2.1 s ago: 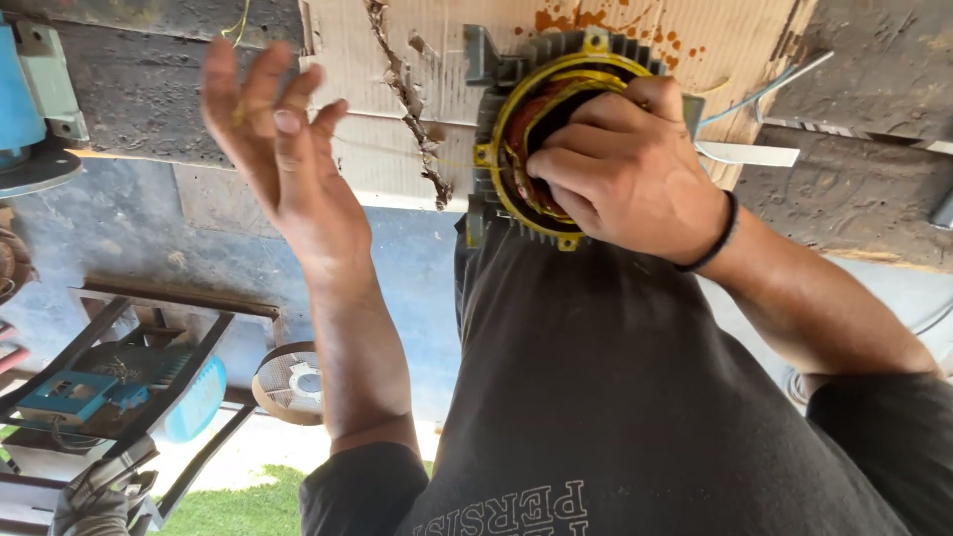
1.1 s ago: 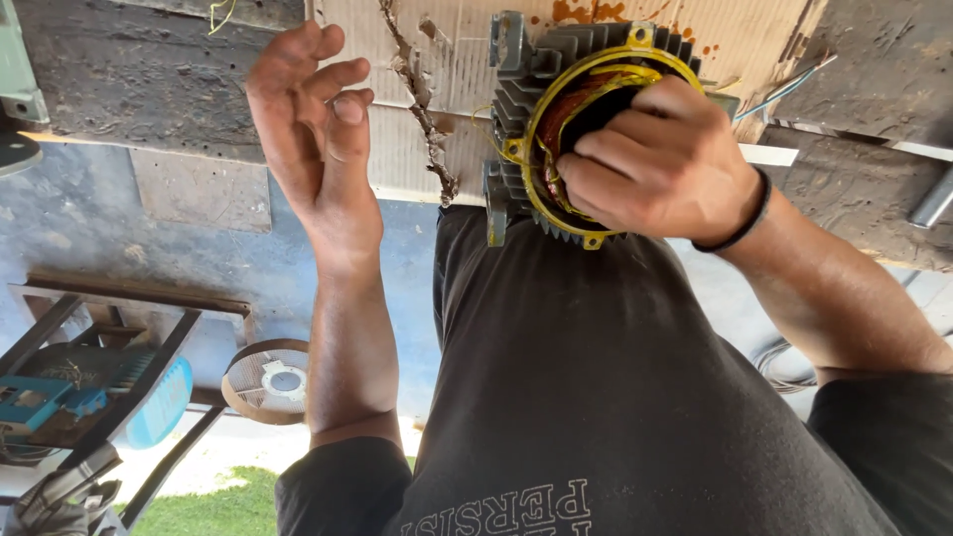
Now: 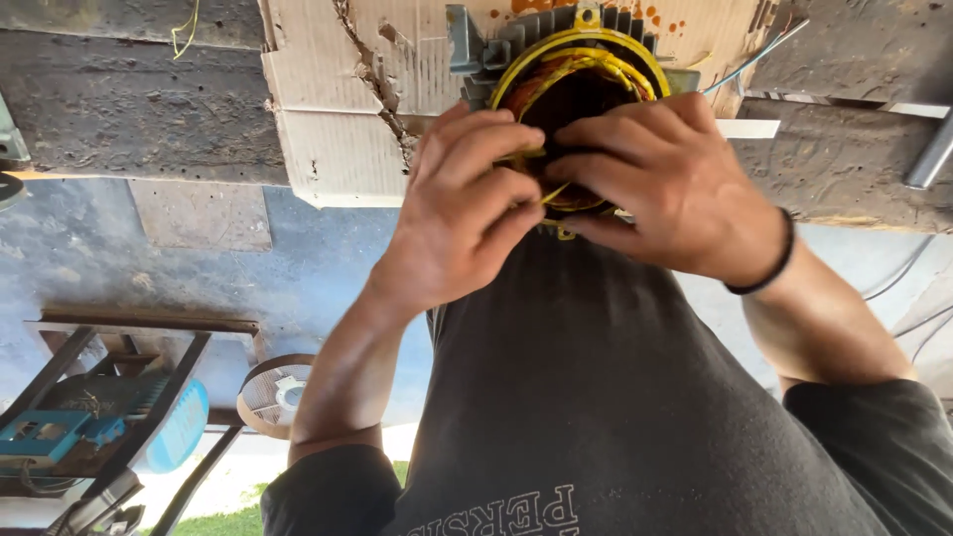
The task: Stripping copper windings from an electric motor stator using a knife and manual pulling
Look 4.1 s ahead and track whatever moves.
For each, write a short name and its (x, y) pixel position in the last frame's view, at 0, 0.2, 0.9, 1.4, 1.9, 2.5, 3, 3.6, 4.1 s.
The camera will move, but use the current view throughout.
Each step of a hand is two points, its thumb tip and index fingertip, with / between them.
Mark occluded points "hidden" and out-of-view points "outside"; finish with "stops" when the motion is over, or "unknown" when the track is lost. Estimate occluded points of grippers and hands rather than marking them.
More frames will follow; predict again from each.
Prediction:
yellow binding string: (542, 176) (520, 290) (426, 140) (444, 154) (536, 200) (549, 217) (531, 182) (511, 228) (160, 228)
left hand: (546, 204)/(525, 202) (475, 291)/(450, 313) (401, 180)/(375, 123) (437, 183)/(425, 134) (543, 208)/(526, 187) (556, 225)/(536, 208) (535, 200)/(521, 208) (461, 281)/(478, 293) (146, 278)/(125, 253)
right hand: (559, 210)/(566, 171) (565, 220)/(586, 218) (511, 236)/(554, 196) (529, 161)/(546, 176) (566, 213)/(561, 185) (573, 233)/(603, 202) (553, 95)/(565, 128) (597, 162)/(604, 148) (541, 145)/(506, 168)

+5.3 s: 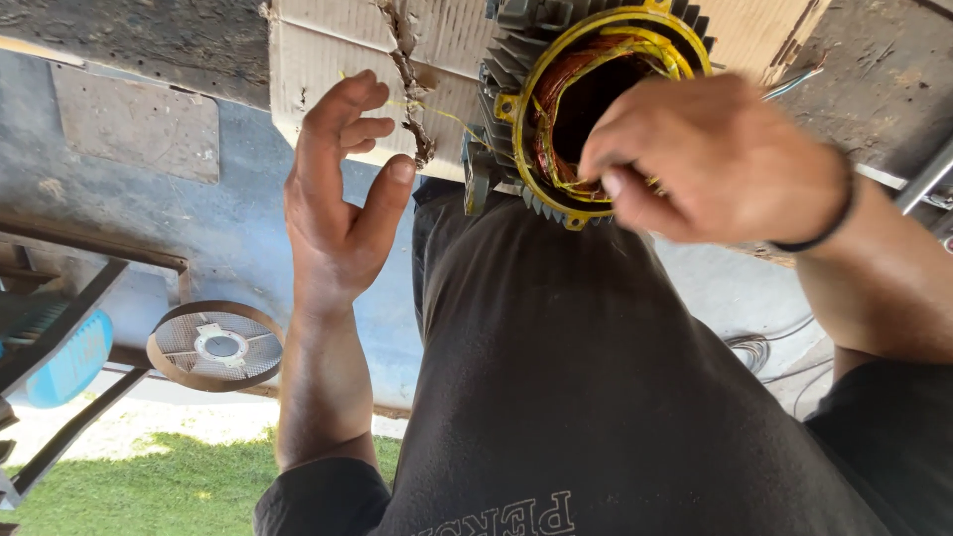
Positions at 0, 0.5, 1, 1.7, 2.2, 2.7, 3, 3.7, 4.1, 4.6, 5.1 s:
flat steel knife blade: (769, 168) (769, 168) (769, 168) (710, 178) (475, 256) (584, 296) (627, 274) (716, 219) (774, 184) stops
yellow binding string: (432, 113) (548, 170) (569, 272) (475, 286) (424, 296) hidden hidden hidden hidden hidden hidden
left hand: (402, 160)/(363, 88) (539, 210)/(541, 145) (531, 308)/(518, 314) (452, 329)/(426, 362) (420, 323)/(387, 347) (305, 229)/(304, 198) (305, 70)/(298, 54) (525, 226)/(538, 205) (515, 250)/(519, 233) (565, 251)/(567, 224) (566, 239)/(565, 209)
right hand: (608, 160)/(595, 166) (611, 233)/(605, 210) outside/(948, 132) (723, 164)/(732, 167) (521, 243)/(519, 236) (587, 288)/(598, 283) (626, 265)/(632, 264) (664, 181)/(654, 205) (584, 152)/(558, 158) (613, 149)/(579, 171) (579, 161)/(556, 159)

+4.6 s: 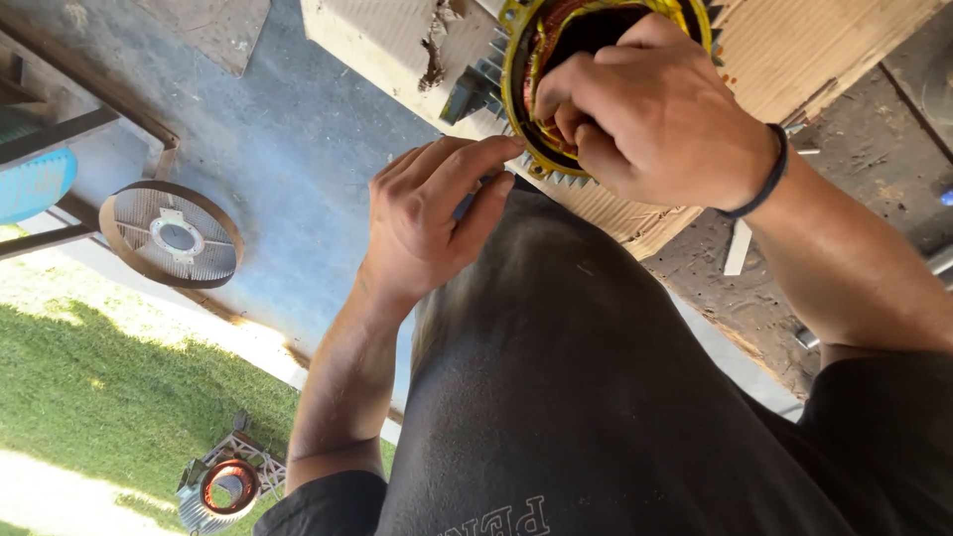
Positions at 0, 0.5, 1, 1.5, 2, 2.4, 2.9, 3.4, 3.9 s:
yellow binding string: hidden hidden (532, 107) (561, 106) (476, 130) (449, 128) (448, 126) (451, 131) (518, 73)
left hand: (507, 172)/(518, 146) (514, 166)/(522, 135) (512, 139)/(525, 123) (559, 151)/(550, 160) (266, 130)/(276, 114) (366, 152)/(368, 121) (395, 153)/(400, 132) (412, 143)/(410, 120) (446, 143)/(444, 105)
right hand: (591, 106)/(551, 110) (559, 115)/(536, 93) (546, 120)/(512, 83) (652, 102)/(651, 99) (578, 101)/(493, 118) (563, 121)/(500, 114) (558, 112)/(498, 117) (549, 125)/(510, 147) (562, 158)/(504, 120)

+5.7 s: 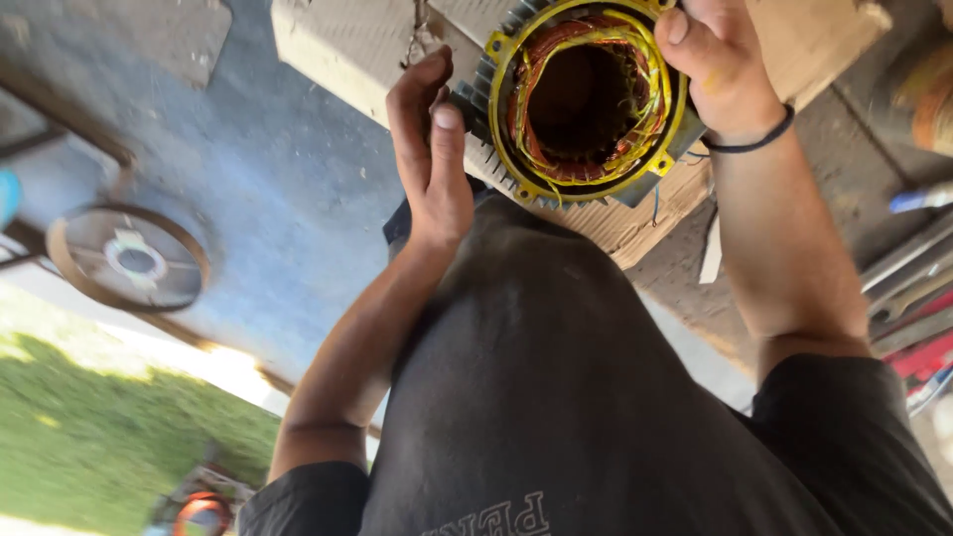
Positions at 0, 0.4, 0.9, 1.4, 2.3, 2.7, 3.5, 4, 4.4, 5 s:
finned motor stator with yellow rim: (585, 98) (585, 129) stops
yellow binding string: (554, 188) (611, 62) stops
yellow binding string: hidden hidden (525, 138) (525, 138) (526, 137) (508, 162) (518, 161) (502, 200) (526, 196) (545, 148)
left hand: (445, 120)/(438, 65) outside (508, 158)/(481, 120) (478, 175)/(468, 142) (486, 156)/(484, 150) (474, 98)/(476, 83) (492, 161)/(487, 138) (495, 157)/(493, 140) (522, 152)/(528, 143) (528, 170)/(525, 169)
right hand: (664, 20)/outside (677, 174)/(703, 89) (551, 212)/(573, 190) (542, 198)/(549, 177) (552, 149)/(543, 154) (549, 137)/(548, 125) (543, 166)/(525, 132) (544, 149)/(535, 99) (547, 160)/(540, 105) (602, 113)/(599, 150)

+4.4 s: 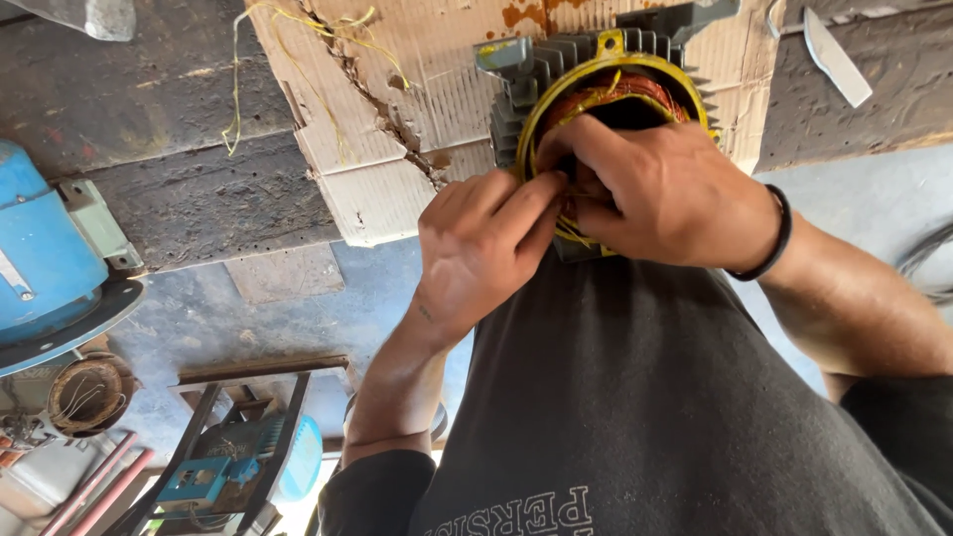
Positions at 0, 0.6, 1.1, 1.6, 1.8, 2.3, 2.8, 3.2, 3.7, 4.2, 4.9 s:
yellow binding string: (569, 226) (574, 177) (571, 226) (581, 230) (568, 214) (593, 234) (266, 244) (466, 175) (529, 193) (531, 188) (514, 165)
left hand: (555, 192)/(558, 183) (566, 209)/(563, 207) (576, 229)/(561, 220) (591, 253)/(579, 238) (569, 208)/(566, 175) (570, 234)/(566, 241) (304, 251)/(319, 247) (363, 252)/(312, 229) (516, 219)/(501, 180) (529, 205)/(512, 175) (530, 203)/(475, 148)
right hand: (581, 189)/(557, 141) (622, 130)/(631, 166) (594, 222)/(592, 216) (571, 165)/(568, 175) (587, 207)/(604, 202) (648, 234)/(640, 232) (610, 181)/(604, 200) (594, 184)/(581, 210) (576, 197)/(556, 186) (602, 193)/(587, 181) (598, 202)/(565, 195)

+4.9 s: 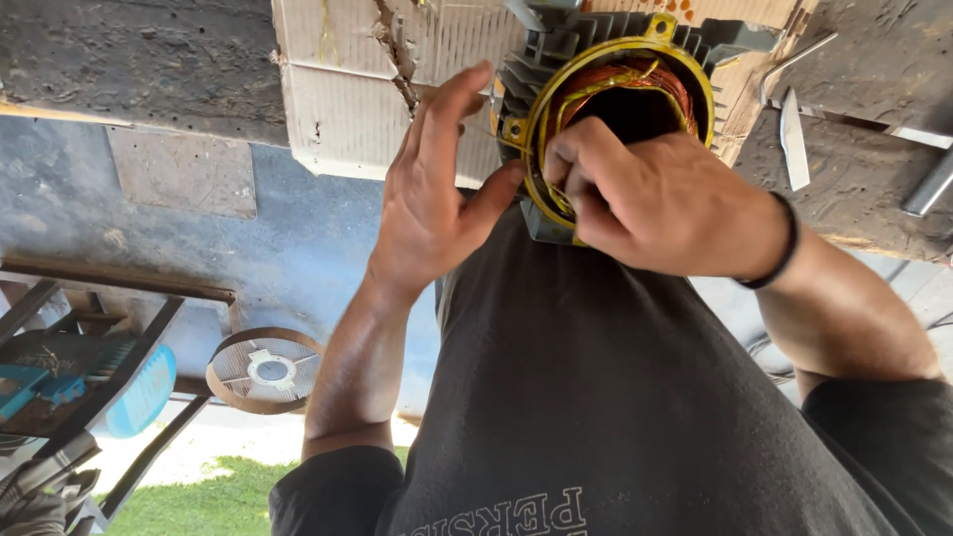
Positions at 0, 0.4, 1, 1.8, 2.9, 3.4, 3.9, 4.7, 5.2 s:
yellow binding string: (514, 119) (513, 157) (510, 116) (454, 136) (465, 155) (464, 160) (471, 162) (518, 167) (512, 166)
left hand: (521, 161)/(488, 78) (496, 168)/(503, 152) (504, 171)/(512, 144) (324, 184)/(323, 184) (402, 144)/(393, 77) (413, 145)/(404, 93) (490, 172)/(470, 129) (525, 177)/(504, 157) (509, 171)/(503, 157)
right hand: (585, 184)/(560, 164) (553, 226)/(567, 177) (580, 164)/(583, 179) (636, 238)/(634, 196) (568, 179)/(555, 158) (555, 148)/(522, 146) (563, 187)/(546, 152) (568, 187)/(537, 126) (561, 152)/(519, 146)

